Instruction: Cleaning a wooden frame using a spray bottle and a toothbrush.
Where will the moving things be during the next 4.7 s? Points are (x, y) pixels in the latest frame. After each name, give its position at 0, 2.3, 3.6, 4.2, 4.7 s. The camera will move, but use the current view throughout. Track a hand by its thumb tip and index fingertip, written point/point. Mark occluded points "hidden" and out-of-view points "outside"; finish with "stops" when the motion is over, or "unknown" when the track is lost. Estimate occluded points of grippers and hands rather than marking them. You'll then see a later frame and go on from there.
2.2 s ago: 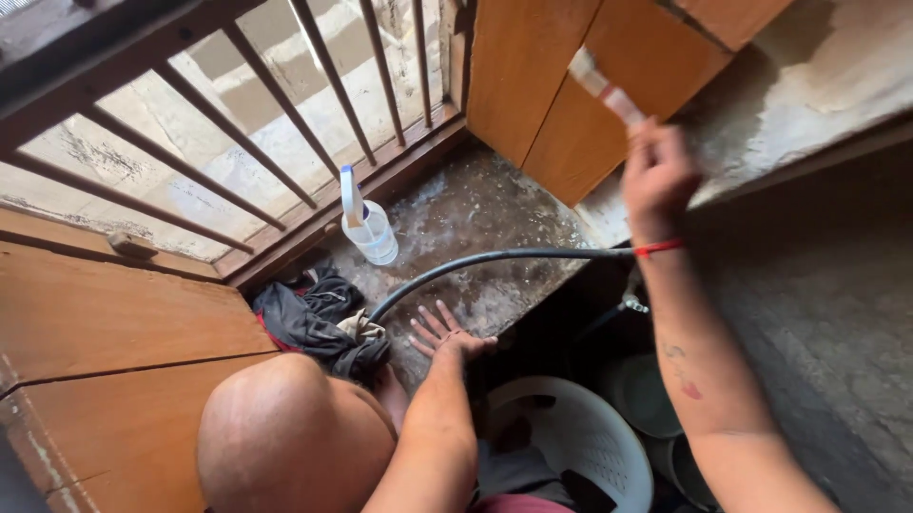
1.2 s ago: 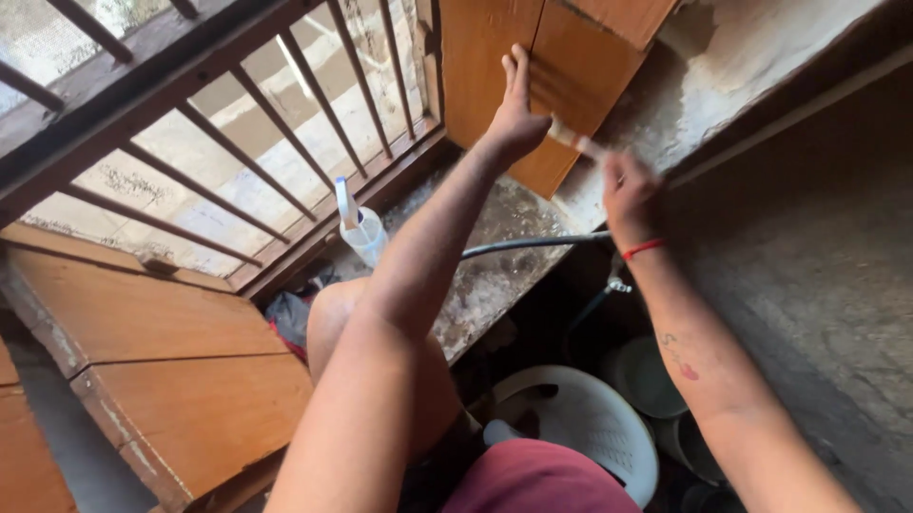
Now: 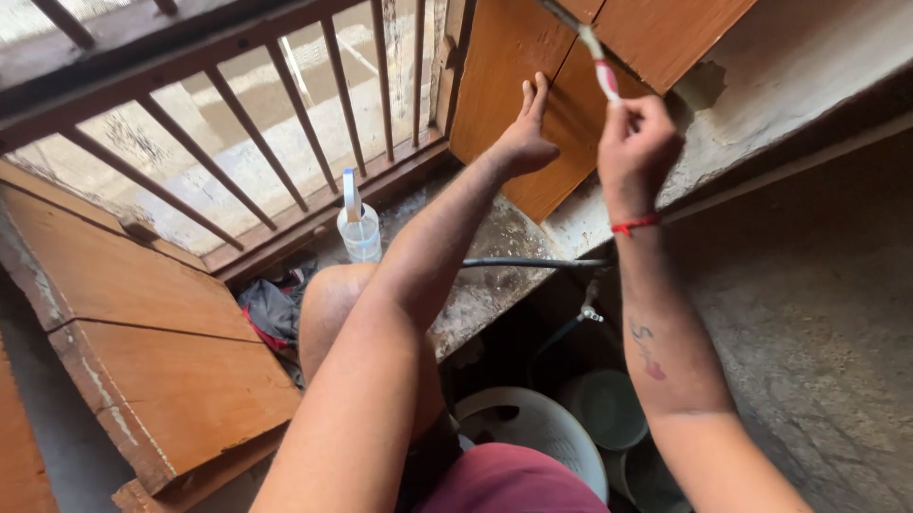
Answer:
red and white toothbrush: (606, 78) (490, 197) (458, 275) (475, 179) (459, 227)
small orange wooden window shutter: (535, 100) (465, 174) (456, 148) (467, 131) (462, 135)
left hand: (544, 154)/(535, 70) (462, 113)/(458, 122) (454, 94)/(450, 77) (458, 88)/(449, 41) (450, 84)/(442, 41)
right hand: (619, 100)/(621, 111) (499, 211)/(489, 201) (458, 281)/(452, 263) (487, 209)/(477, 182) (477, 259)/(457, 232)

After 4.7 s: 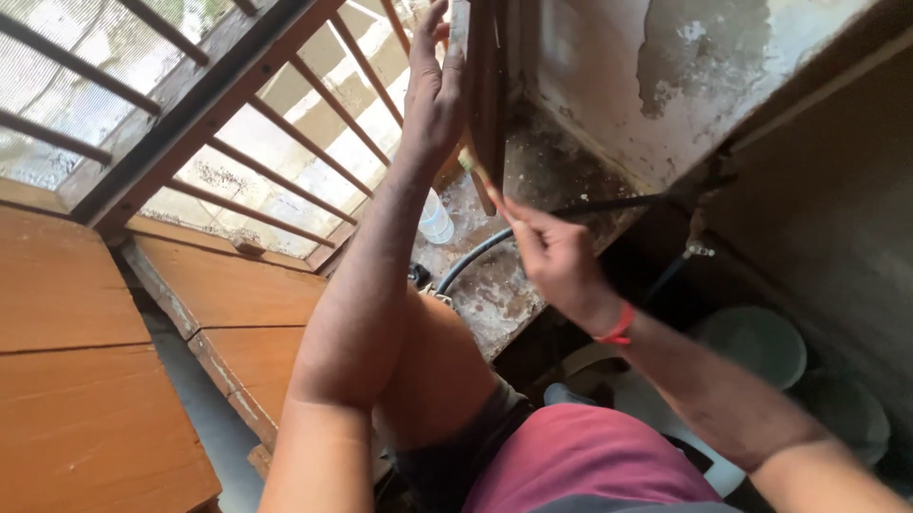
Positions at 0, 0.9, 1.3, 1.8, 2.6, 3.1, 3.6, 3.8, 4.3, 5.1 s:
red and white toothbrush: (492, 192) (501, 122) (504, 98) (486, 136) (470, 164) (463, 191) (462, 159) (457, 160) (467, 202) (450, 190)
small orange wooden window shutter: (484, 93) (489, 87) (479, 92) (464, 82) (472, 97) (461, 96) (467, 102) stops
left hand: (457, 42)/outside (466, 47)/(459, 2) (436, 48)/(426, 6) (415, 45)/(403, 5) (424, 45)/(427, 21) (404, 49)/(405, 14) (417, 51)/(421, 24) (415, 53)/(414, 22) (414, 56)/(409, 19) (393, 65)/(384, 31)
right hand: (517, 222)/(493, 198) (504, 134)/(487, 114) (518, 126)/(508, 93) (494, 171)/(486, 136) (478, 187)/(467, 188) (465, 209)/(461, 222) (470, 177)/(462, 180) (466, 180)/(460, 185) (465, 218)/(461, 233) (448, 210)/(444, 231)

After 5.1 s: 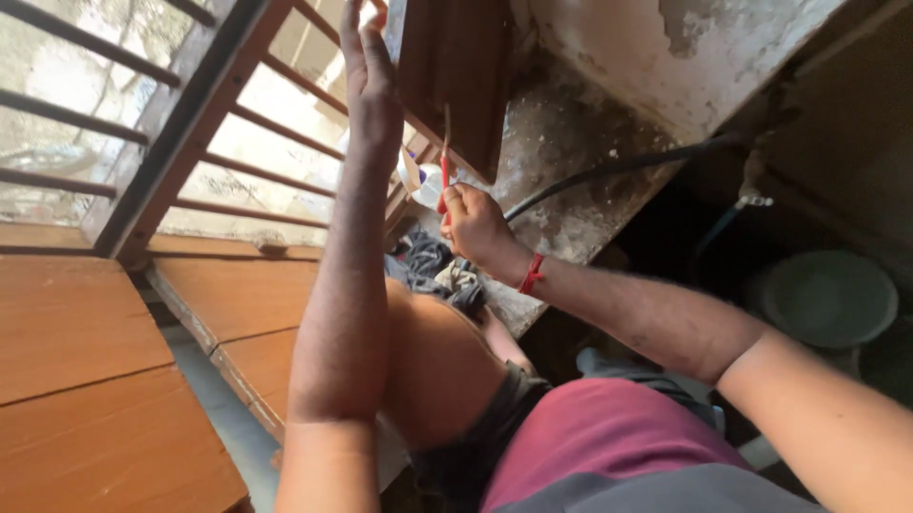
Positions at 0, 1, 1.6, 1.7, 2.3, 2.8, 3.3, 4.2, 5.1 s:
red and white toothbrush: (445, 168) (467, 104) outside outside outside (440, 39) (443, 0) outside outside
small orange wooden window shutter: (454, 71) (434, 26) (428, 45) (428, 51) (431, 40) (427, 36) (425, 53) (423, 42) (413, 37)
right hand: (444, 190)/(441, 212) (468, 124)/(453, 140) outside outside outside (447, 67)/(437, 30) (447, 26)/outside outside outside

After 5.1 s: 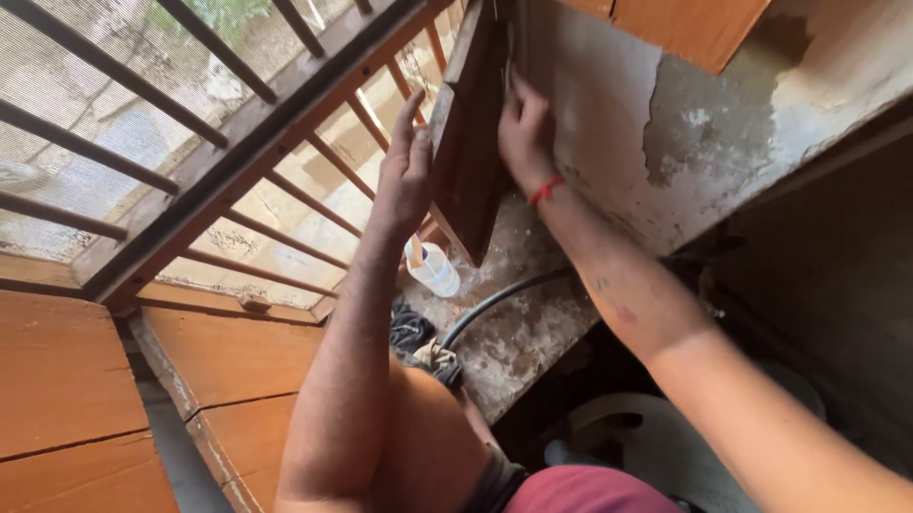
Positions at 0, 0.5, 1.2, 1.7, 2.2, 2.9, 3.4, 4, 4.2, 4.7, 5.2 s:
red and white toothbrush: (509, 74) (494, 135) (519, 147) (526, 141) (578, 119) (705, 171) (711, 172) (678, 174) (696, 149) (671, 177) (642, 174)
small orange wooden window shutter: (469, 140) (424, 163) (430, 195) (442, 182) (452, 187) (539, 159) (544, 158) (554, 152) stops
left hand: (423, 133)/(419, 92) (438, 131)/(405, 87) (505, 216)/(458, 143) (508, 211)/(465, 137) (527, 211)/(485, 138) (625, 255)/(626, 162) (582, 209)/(623, 150) (590, 225)/(592, 222) (585, 250)/(592, 254) (584, 267)/(587, 269) (594, 308)/(597, 301)
right hand: (515, 88)/(508, 64) (524, 169)/(510, 134) (556, 167)/(536, 168) (566, 165)/(542, 172) (599, 146)/(576, 138) (728, 206)/(732, 188) (740, 196)/(744, 186) (713, 185)/(716, 183) (718, 180)/(714, 177) (690, 199)/(694, 191) (661, 191)/(667, 196)

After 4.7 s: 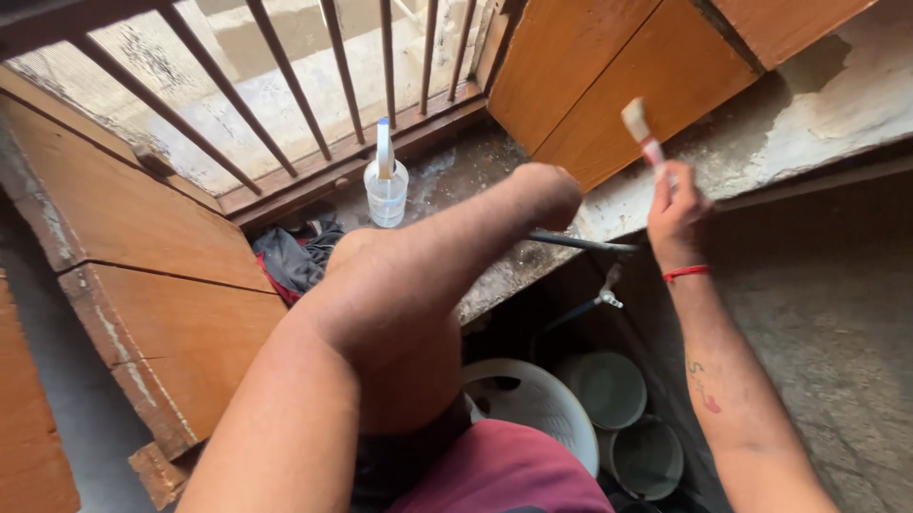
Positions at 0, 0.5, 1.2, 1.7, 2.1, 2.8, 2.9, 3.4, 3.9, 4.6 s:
red and white toothbrush: (652, 150) (625, 141) (626, 134) (651, 105) (610, 157) (621, 119) (617, 137) (639, 113) (652, 91) (635, 106)
left hand: (553, 216)/(553, 220) (556, 254)/(557, 250) (530, 256)/(530, 254) (539, 226)/(542, 206) (495, 140)/(493, 99) (399, 176)/(377, 129) (396, 172)/(374, 127) (394, 147)/(396, 156) (388, 142)/(391, 161) (373, 133)/(364, 140)
right hand: (662, 174)/(667, 167) (637, 161)/(640, 168) (645, 152)/(646, 158) (671, 134)/(670, 136) (628, 165)/(630, 170) (637, 131)/(639, 138) (632, 148)/(637, 150) (656, 125)/(660, 131) (670, 103)/(675, 107) (654, 120)/(657, 126)

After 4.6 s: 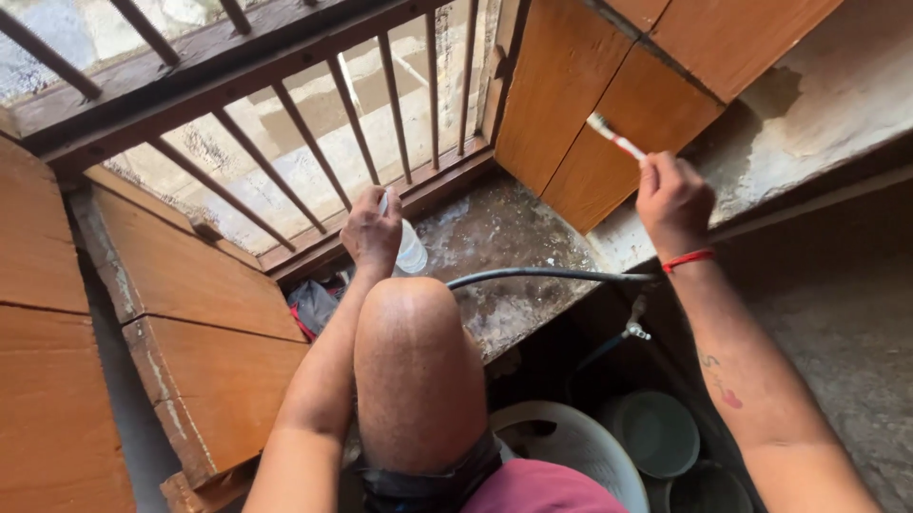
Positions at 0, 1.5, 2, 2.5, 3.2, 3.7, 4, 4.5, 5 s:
red and white toothbrush: (628, 147) (645, 147) (651, 147) (655, 149) (656, 148) (656, 165) (734, 146) (712, 124) (635, 178)
clear spray bottle with white trigger head: (404, 242) (411, 245) (415, 242) (426, 248) (443, 240) (476, 180) (501, 189) (502, 206) (503, 201)
left hand: (392, 189)/(385, 196) (405, 204)/(397, 202) (415, 199)/(407, 195) (442, 237)/(427, 206) (468, 203)/(462, 197) (528, 129)/(514, 120) (562, 131)/(540, 124) (565, 159)/(534, 155) (560, 146)/(539, 146)
right hand: (646, 158)/(650, 163) (662, 157)/(671, 160) (670, 157)/(679, 163) (673, 159)/(682, 162) (676, 156)/(682, 161) (679, 177)/(682, 180) (731, 173)/(729, 186) (740, 142)/(735, 155) (655, 188)/(661, 198)

